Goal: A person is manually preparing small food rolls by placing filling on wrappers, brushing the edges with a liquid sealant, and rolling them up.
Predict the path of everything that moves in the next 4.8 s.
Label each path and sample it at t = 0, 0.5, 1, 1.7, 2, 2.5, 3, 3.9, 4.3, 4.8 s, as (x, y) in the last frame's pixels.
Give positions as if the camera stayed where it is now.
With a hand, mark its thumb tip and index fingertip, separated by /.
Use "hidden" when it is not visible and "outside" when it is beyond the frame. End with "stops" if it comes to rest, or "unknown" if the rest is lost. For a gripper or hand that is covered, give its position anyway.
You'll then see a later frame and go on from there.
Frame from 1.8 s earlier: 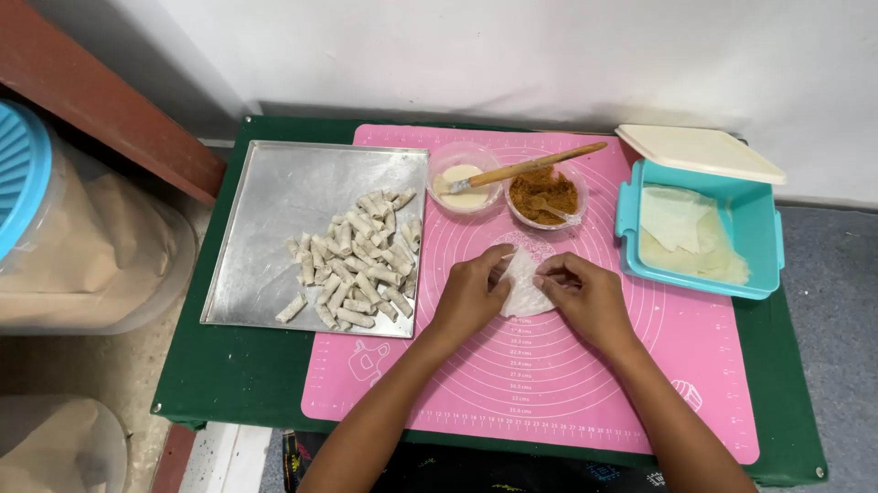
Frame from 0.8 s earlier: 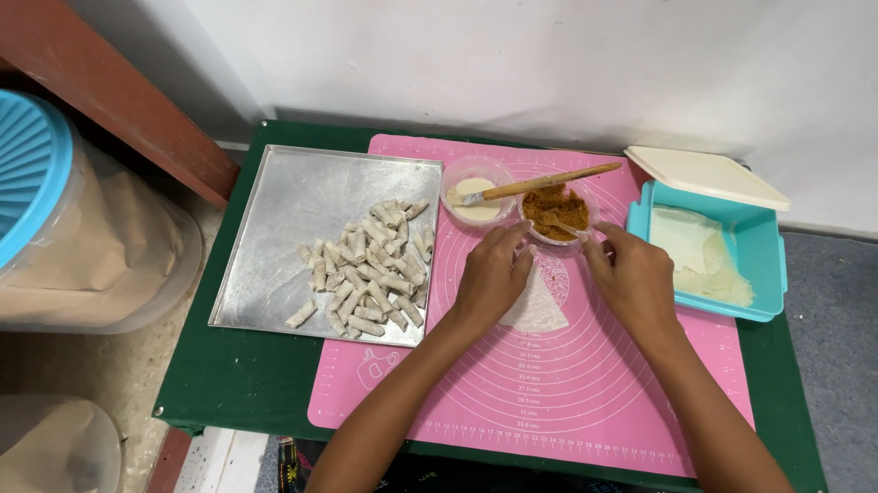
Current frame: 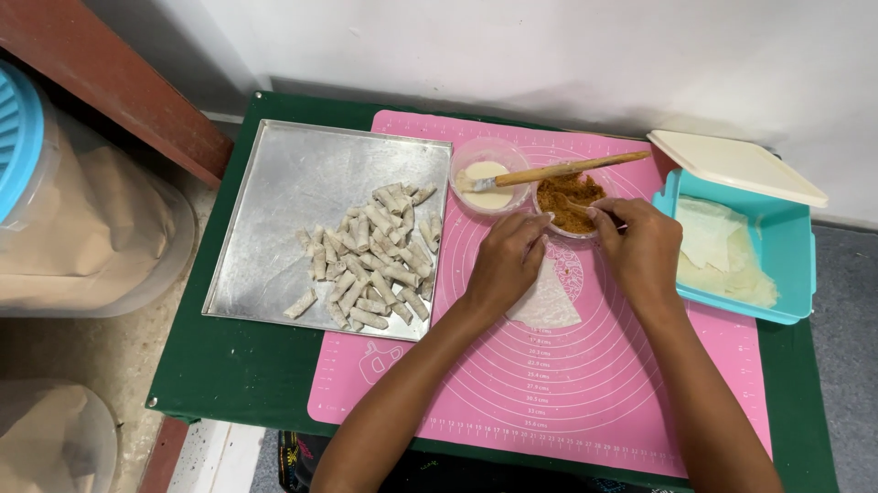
small clear plastic spoon: (583, 208) (586, 223) (579, 223) (578, 297) (567, 304) (564, 303) (567, 301) (590, 275) (598, 221) (583, 221)
left hand: (542, 241)/(552, 222) (543, 245)/(551, 225) (541, 251)/(543, 215) (534, 311)/(531, 279) (536, 313)/(531, 294) (534, 307)/(530, 291) (509, 300)/(509, 286) (513, 294)/(517, 270) (551, 288)/(556, 229) (545, 275)/(541, 223)
right hand: (598, 214)/(596, 205) (601, 227)/(599, 219) (606, 234)/(605, 225) (604, 308)/(605, 300) (592, 312)/(596, 306) (588, 312)/(587, 311) (594, 310)/(594, 309) (624, 297)/(627, 276) (626, 241)/(627, 227) (608, 207)/(619, 188)

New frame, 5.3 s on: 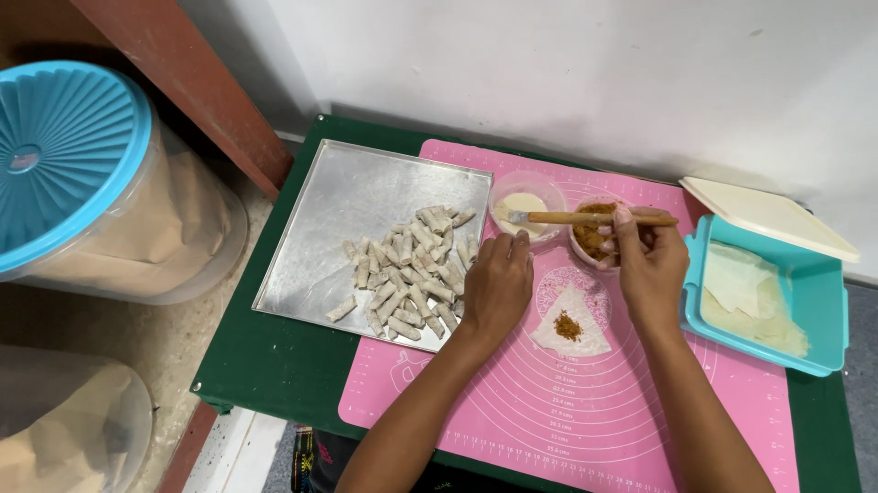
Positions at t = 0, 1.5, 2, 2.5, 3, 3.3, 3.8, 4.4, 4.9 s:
wooden-handled brush: (590, 218) (695, 321) (686, 319) (693, 325) (693, 270) (610, 207) (594, 205) stops
left hand: (525, 258)/(523, 235) (555, 297)/(549, 294) (554, 302)/(549, 291) (553, 303)/(548, 291) (542, 265)/(546, 247) (519, 260)/(519, 230) (517, 261)/(518, 231) (542, 283)/(538, 279) (550, 338)/(542, 331)
right hand: (622, 213)/(621, 212) (754, 332)/(749, 329) (740, 335)/(739, 328) (752, 335)/(749, 332) (763, 279)/(749, 276) (658, 195)/(649, 202) (633, 204)/(623, 213) (526, 346)/(548, 336) (566, 338)/(572, 341)

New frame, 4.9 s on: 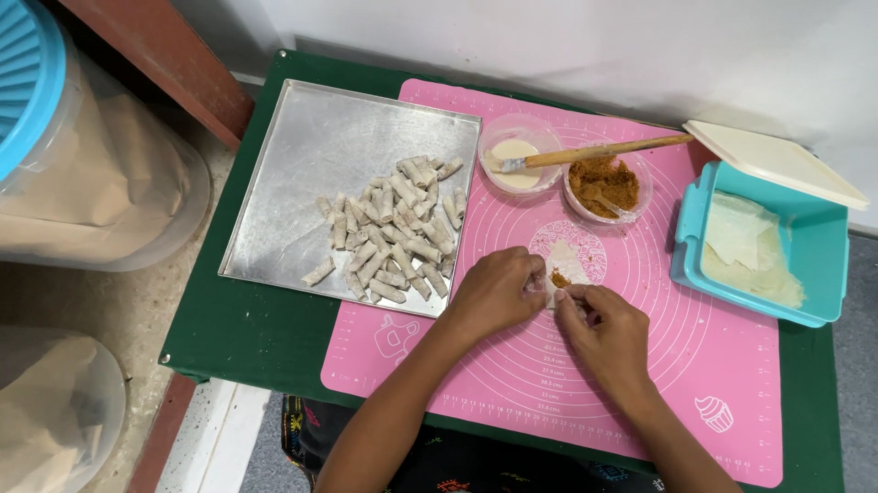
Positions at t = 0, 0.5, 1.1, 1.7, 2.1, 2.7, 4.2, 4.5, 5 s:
left hand: (541, 298)/(533, 291) (541, 306)/(534, 295) (541, 305)/(534, 292) (541, 306)/(535, 293) (545, 310)/(540, 295) (551, 307)/(548, 293) (549, 315)/(555, 290) (547, 311)/(543, 301) (552, 302)/(539, 301)
right hand: (558, 298)/(564, 302) (582, 285)/(560, 270) (591, 292)/(569, 288) (581, 289)/(560, 279) (559, 304)/(576, 305) (587, 301)/(603, 300) (573, 304)/(569, 303) (577, 298)/(572, 288) (560, 316)/(568, 300)

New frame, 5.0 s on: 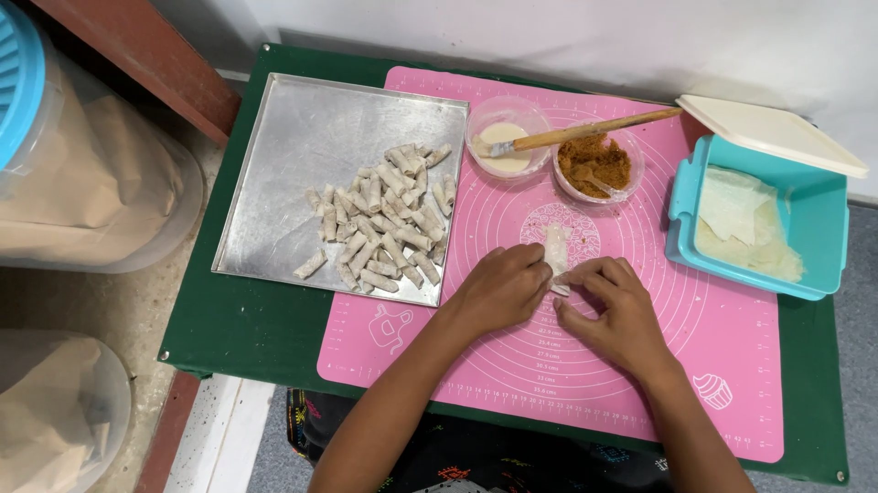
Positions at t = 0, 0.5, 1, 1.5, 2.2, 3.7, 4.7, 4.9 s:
thin white triangular wrapper: (557, 263) (556, 261) (557, 259) (554, 259) (555, 256) (556, 246) (564, 231) (561, 228)
left hand: (545, 286)/(532, 286) (545, 275)/(535, 282) (544, 285)/(541, 280) (546, 277)/(540, 268) (540, 269)/(536, 265) (543, 255)/(545, 245) (546, 238)/(550, 234) (544, 236)/(549, 231)
right hand: (552, 299)/(560, 283) (568, 278)/(574, 281) (570, 283)/(573, 277) (570, 269)/(569, 268) (564, 269)/(565, 262) (566, 259)/(565, 246) (570, 232)/(569, 220) (567, 235)/(567, 224)

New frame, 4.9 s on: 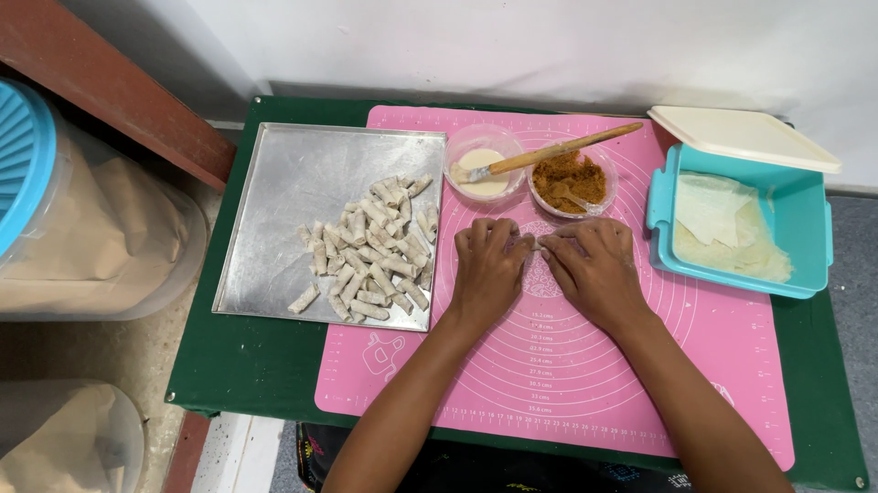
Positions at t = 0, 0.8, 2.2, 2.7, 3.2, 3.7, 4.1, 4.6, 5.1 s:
thin white triangular wrapper: hidden hidden hidden (721, 211) (717, 210) (728, 212) (611, 250) (549, 280) (544, 281)
left hand: (523, 254)/(527, 248) (530, 254)/(521, 239) (430, 276)/(428, 269) (635, 266)/(648, 242) (669, 285)/(692, 250) (676, 263)/(682, 226) (608, 273)/(604, 236) (530, 296)/(533, 261) (523, 288)/(528, 259)
right hand: (544, 251)/(542, 241) (539, 251)/(537, 241) (481, 254)/(478, 256) (732, 241)/(726, 238) (721, 239)/(719, 238) (751, 218)/(735, 227) (671, 213)/(649, 204) (561, 286)/(562, 260) (552, 296)/(553, 261)

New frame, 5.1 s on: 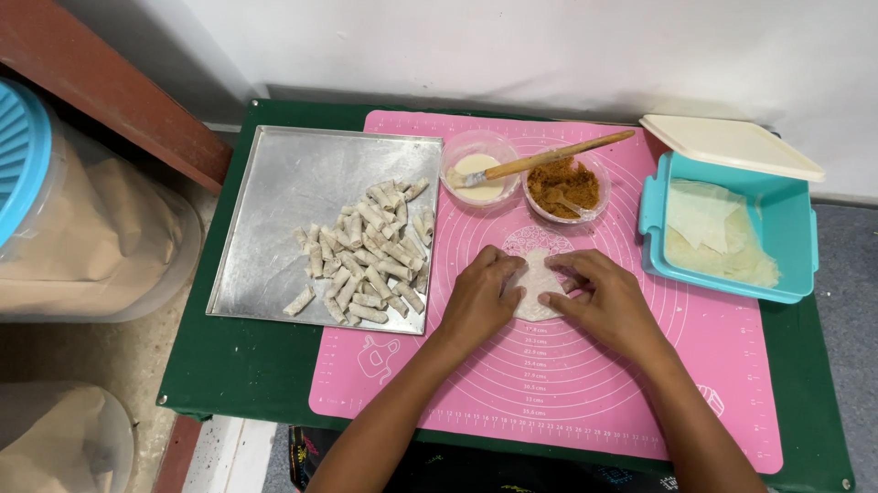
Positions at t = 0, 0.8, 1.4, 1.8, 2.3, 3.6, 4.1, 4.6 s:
small clear plastic spoon: (575, 208) (575, 208) (585, 199) (582, 183) (582, 198) (566, 289) (559, 298) (568, 291)
left hand: (518, 293)/(523, 264) (532, 281)/(524, 260) (536, 245)/(540, 199) (533, 240)/(542, 202) (536, 240)/(535, 201) (531, 309)/(514, 285) (528, 311)/(523, 291) (521, 299)/(513, 294)
right hand: (548, 301)/(549, 266) (593, 248)/(603, 241) (602, 207)/(605, 198) (598, 184)/(602, 179) (609, 202)/(606, 196) (606, 294)/(597, 284) (587, 298)/(590, 296) (605, 296)/(610, 292)

